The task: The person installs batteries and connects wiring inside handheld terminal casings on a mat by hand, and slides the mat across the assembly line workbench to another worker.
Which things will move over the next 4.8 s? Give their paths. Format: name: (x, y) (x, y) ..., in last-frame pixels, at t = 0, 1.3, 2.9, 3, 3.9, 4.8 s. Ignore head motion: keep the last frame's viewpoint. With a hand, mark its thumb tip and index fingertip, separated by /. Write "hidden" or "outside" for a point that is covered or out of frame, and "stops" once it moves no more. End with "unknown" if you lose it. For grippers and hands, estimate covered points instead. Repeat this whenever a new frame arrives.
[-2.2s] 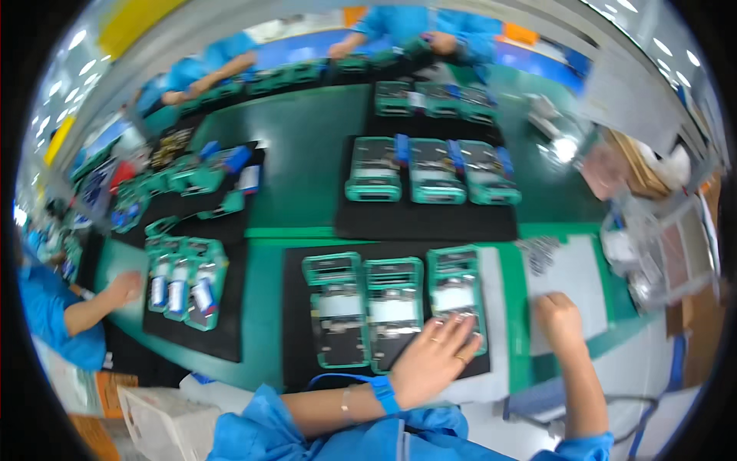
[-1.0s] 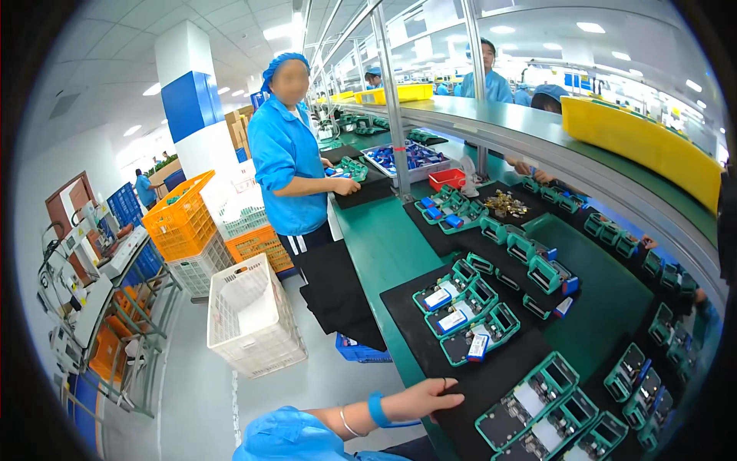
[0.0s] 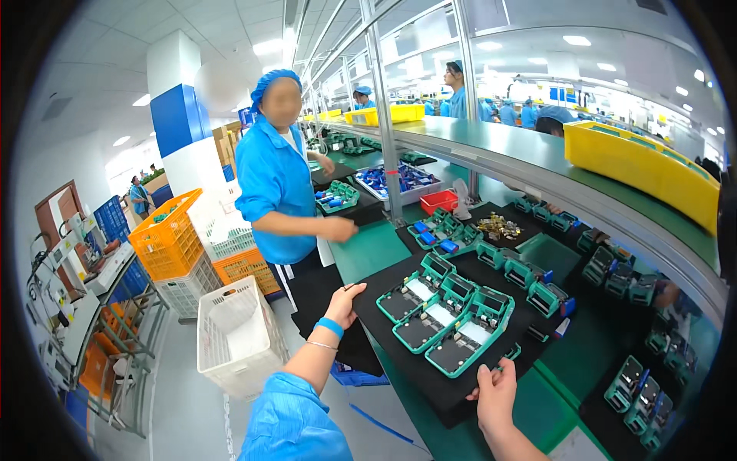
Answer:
black mat: (449, 328) (417, 312) hidden hidden hidden hidden
black mat: (452, 350) (452, 350) (472, 419) (476, 425) outside outside
green terminal casing: (438, 315) (423, 302) hidden hidden hidden hidden
green terminal casing: (471, 333) (454, 325) hidden hidden hidden hidden
green terminal casing: hidden hidden (455, 378) (460, 384) (519, 455) outside
green terminal casing: (459, 338) (459, 338) (481, 403) (487, 409) outside outside
green terminal casing: (479, 361) (479, 361) (507, 428) (514, 433) outside outside
blue battery pack: hidden hidden (441, 393) (447, 400) outside (497, 459)
blue battery pack: hidden hidden (457, 413) (463, 420) outside hidden
blue battery pack: (475, 373) (475, 373) (503, 442) (510, 448) outside outside
left hand: (363, 283)/(365, 285) (355, 272)/(354, 272) (449, 378)/(446, 374) (453, 387)/(451, 382) outside (544, 435)/(549, 425)
right hand: (482, 366)/(492, 360) (434, 354)/(448, 354) unknown

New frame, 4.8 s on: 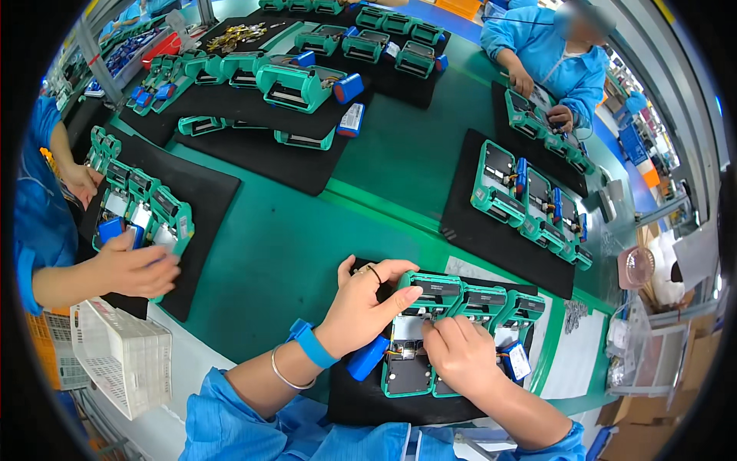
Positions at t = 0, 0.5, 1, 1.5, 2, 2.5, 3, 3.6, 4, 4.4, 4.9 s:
green terminal casing: (415, 334) (415, 334) (414, 334) (416, 334) (406, 323) (406, 323) (393, 317) (424, 323) stops
green terminal casing: (466, 334) (466, 334) (466, 334) (466, 334) (466, 334) (466, 334) (466, 334) (466, 334) (482, 336) stops
blue battery pack: (367, 357) (367, 357) (367, 357) (367, 357) (369, 355) (383, 342) stops
left hand: (416, 295)/(414, 272) (413, 294)/(414, 271) (415, 295)/(414, 271) (411, 295)/(413, 272) (367, 331)/(362, 288) (392, 300)/(394, 251) (396, 279)/(406, 260) (467, 385)/(486, 360) (447, 385)/(467, 341) (454, 394)/(482, 370) (460, 389)/(481, 369)
right hand: (435, 342)/(431, 329) (437, 342)/(431, 327) (437, 342)/(430, 327) (438, 336)/(438, 332) (541, 345)/(543, 333) (550, 348)/(549, 343) (559, 328)/(562, 327) (551, 353)/(553, 354) (560, 352)/(560, 352) (502, 357)/(504, 344) (489, 352)/(493, 339)

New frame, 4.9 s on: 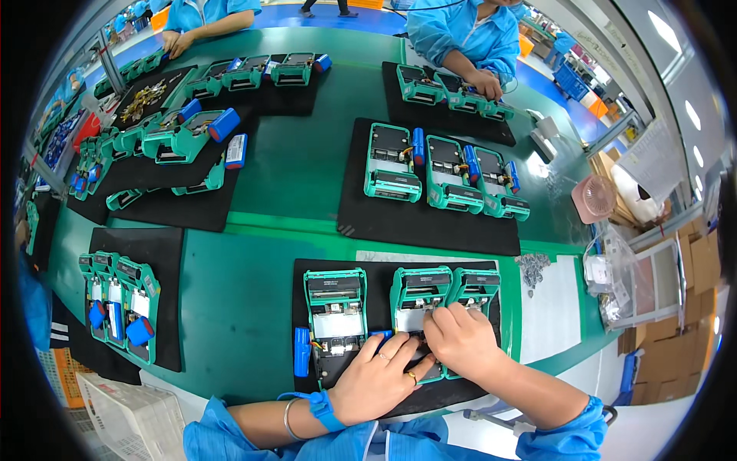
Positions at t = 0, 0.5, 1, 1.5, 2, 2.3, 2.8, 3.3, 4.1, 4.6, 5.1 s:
black mat: (394, 334) (394, 334) (394, 334) (394, 334) (394, 334) (394, 334) (394, 334) (394, 334) (394, 334) (394, 334) (341, 277)
green terminal casing: (336, 325) (336, 325) (336, 325) (336, 325) (336, 325) (336, 325) (336, 325) (336, 325) (336, 325) (336, 325) (302, 333)
green terminal casing: (417, 320) (416, 321) (417, 324) (417, 324) (417, 324) (417, 324) (417, 324) (417, 324) (417, 324) (417, 324) (348, 267)
green terminal casing: (472, 305) (472, 305) (458, 314) (472, 323) (460, 312) (466, 317) (469, 317) (472, 317) (466, 316) (466, 316) (391, 211)
blue battery pack: (302, 352) (302, 352) (302, 352) (302, 352) (302, 352) (302, 352) (302, 352) (302, 352) (302, 352) (302, 352) (292, 374)
blue battery pack: (379, 341) (379, 341) (379, 341) (379, 341) (379, 341) (379, 341) (379, 341) (379, 341) (379, 341) (379, 341) (342, 313)
blue battery pack: hidden hidden (471, 343) (454, 374) (444, 358) (439, 349) (439, 349) (439, 349) (439, 349) (439, 349) (396, 258)
left hand: (414, 381)/(431, 357) (405, 388)/(424, 360) (464, 377)/(487, 345) (470, 390)/(472, 363) (462, 373)/(485, 354) (467, 376)/(490, 354) (467, 380)/(480, 360) (471, 382)/(479, 363) (345, 245)/(331, 247) (349, 265)/(342, 265) (252, 254)/(259, 255)
right hand: (438, 337)/(435, 323) (443, 323)/(445, 317) (527, 299)/(527, 293) (533, 301)/(532, 307) (536, 323)/(535, 317) (534, 319)/(533, 314) (487, 333)/(483, 317) (490, 324)/(492, 316) (440, 422)/(424, 415) (447, 417)/(427, 405) (434, 328)/(428, 296)

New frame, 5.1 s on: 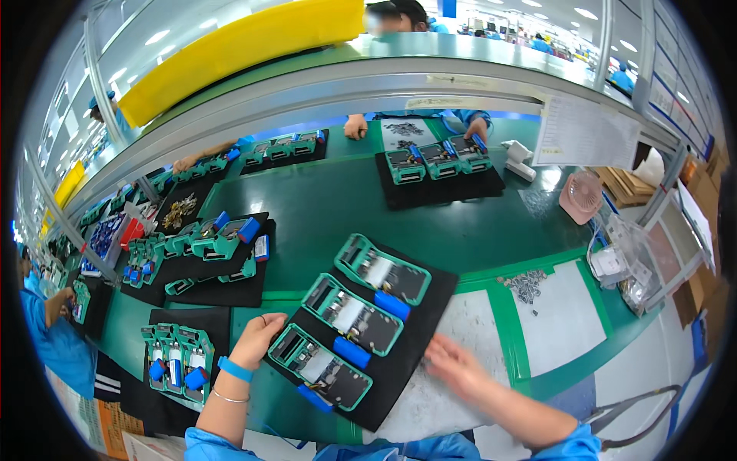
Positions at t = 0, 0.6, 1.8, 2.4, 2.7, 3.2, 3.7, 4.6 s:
black mat: (359, 331) (390, 280) (419, 235) stops
black mat: (187, 355) (187, 355) (203, 357) (246, 367) (301, 372) (403, 360) (410, 359) (410, 359)
green terminal casing: (320, 366) (409, 308) (370, 232) stops
green terminal casing: (351, 317) (371, 269) (421, 227) stops
green terminal casing: (382, 271) (346, 240) (470, 221) stops
green terminal casing: (155, 357) (155, 357) (158, 356) (193, 366) (244, 380) (359, 380) (362, 367) (371, 381)
green terminal casing: (174, 360) (174, 360) (177, 358) (221, 371) (283, 383) (408, 369) (416, 362) (416, 362)
green terminal casing: (197, 365) (197, 365) (204, 365) (255, 380) (329, 389) (462, 360) (464, 353) (464, 353)
blue battery pack: (314, 399) (444, 317) (390, 213) stops
blue battery pack: (351, 352) (404, 279) (440, 214) stops
blue battery pack: (391, 305) (374, 240) (484, 210) stops
blue battery pack: (157, 371) (157, 371) (165, 371) (198, 383) (254, 402) (377, 402) (398, 390) (324, 390)
blue battery pack: (175, 373) (175, 373) (181, 375) (223, 391) (290, 405) (426, 389) (433, 378) (433, 378)
blue battery pack: (196, 379) (196, 379) (205, 381) (256, 400) (336, 410) (477, 377) stops
left hand: (284, 319)/(291, 321) (357, 325)/(352, 322) (148, 338)/(144, 339) (183, 349)/(183, 351) (233, 373)/(228, 365) (331, 396)/(320, 374) (408, 411)/(406, 384) (343, 345)/(349, 340)
right hand: (430, 355)/(431, 333) (512, 312)/(526, 290) (518, 298)/(519, 287) (517, 306)/(514, 303) (520, 306)/(518, 299) (542, 306)/(541, 302) (538, 317)/(540, 314) (419, 386)/(408, 377)

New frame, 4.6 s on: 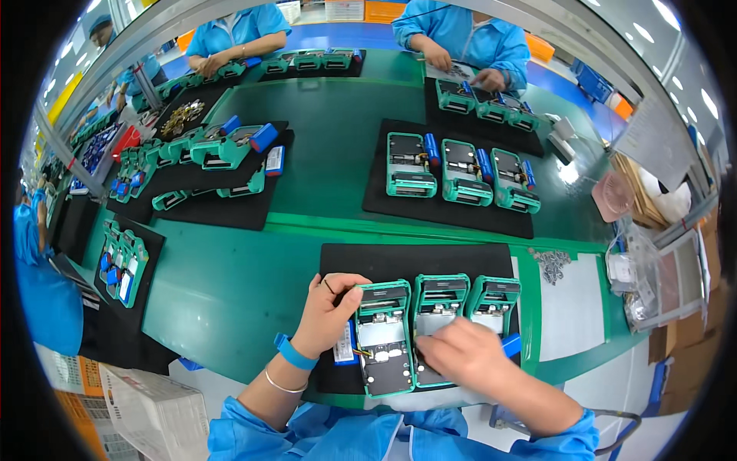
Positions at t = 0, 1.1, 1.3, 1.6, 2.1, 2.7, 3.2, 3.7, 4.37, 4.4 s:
green terminal casing: (383, 338) (385, 339) (383, 340) (382, 339) (369, 309) (361, 303) stops
blue battery pack: (463, 349) (463, 349) (463, 349) (463, 349) (463, 349) (463, 349) (450, 339) (431, 339) (404, 337) (404, 337)
left hand: (358, 290)/(366, 285) (375, 297)/(376, 287) (372, 299)/(375, 288) (368, 304)/(369, 288) (365, 288)/(372, 246) (452, 290)/(459, 267) (443, 373)/(452, 338) (422, 387)/(427, 346) (434, 380)/(441, 347) (435, 380)/(441, 347)
right hand: (438, 352)/(431, 341) (406, 338)/(403, 332) (410, 340)/(408, 336) (415, 332)/(418, 331) (561, 288)/(559, 284) (550, 286)/(550, 279) (544, 292)/(546, 289) (551, 304)/(554, 309) (507, 320)/(506, 312) (491, 328)/(490, 319)

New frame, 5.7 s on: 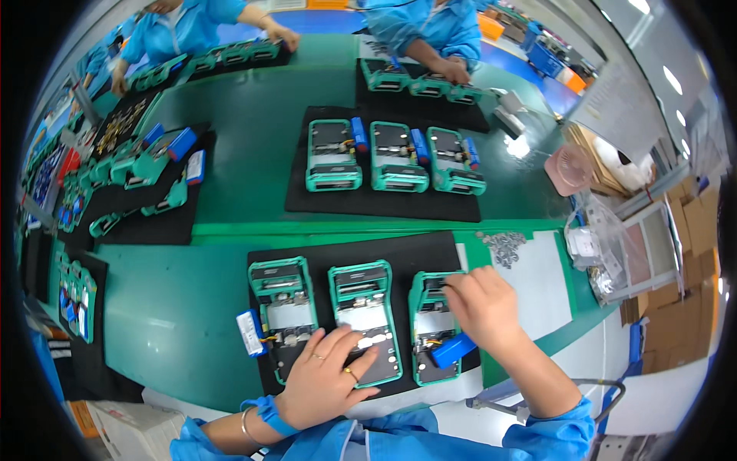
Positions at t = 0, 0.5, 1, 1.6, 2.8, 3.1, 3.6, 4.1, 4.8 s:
green terminal casing: (436, 326) (428, 325) (421, 288) (425, 296) (435, 299) (436, 298) (437, 299) (430, 299) (430, 299)
blue battery pack: (454, 349) (454, 349) (456, 311) (422, 326) (404, 327) stops
left hand: (375, 391)/(375, 352) (443, 292)/(430, 273) (456, 338)/(469, 304) (433, 356)/(448, 324) (435, 369)/(456, 347) (438, 371)/(453, 347) (436, 370)/(454, 349) (418, 393)/(442, 361) (293, 240)/(287, 245)
right hand: (456, 292)/(455, 287) (501, 263)/(498, 257) (497, 271)/(499, 267) (502, 282)/(497, 270) (454, 314)/(450, 301) (454, 312)/(451, 301) (454, 302)/(454, 298) (450, 353)/(456, 353) (436, 399)/(422, 379)

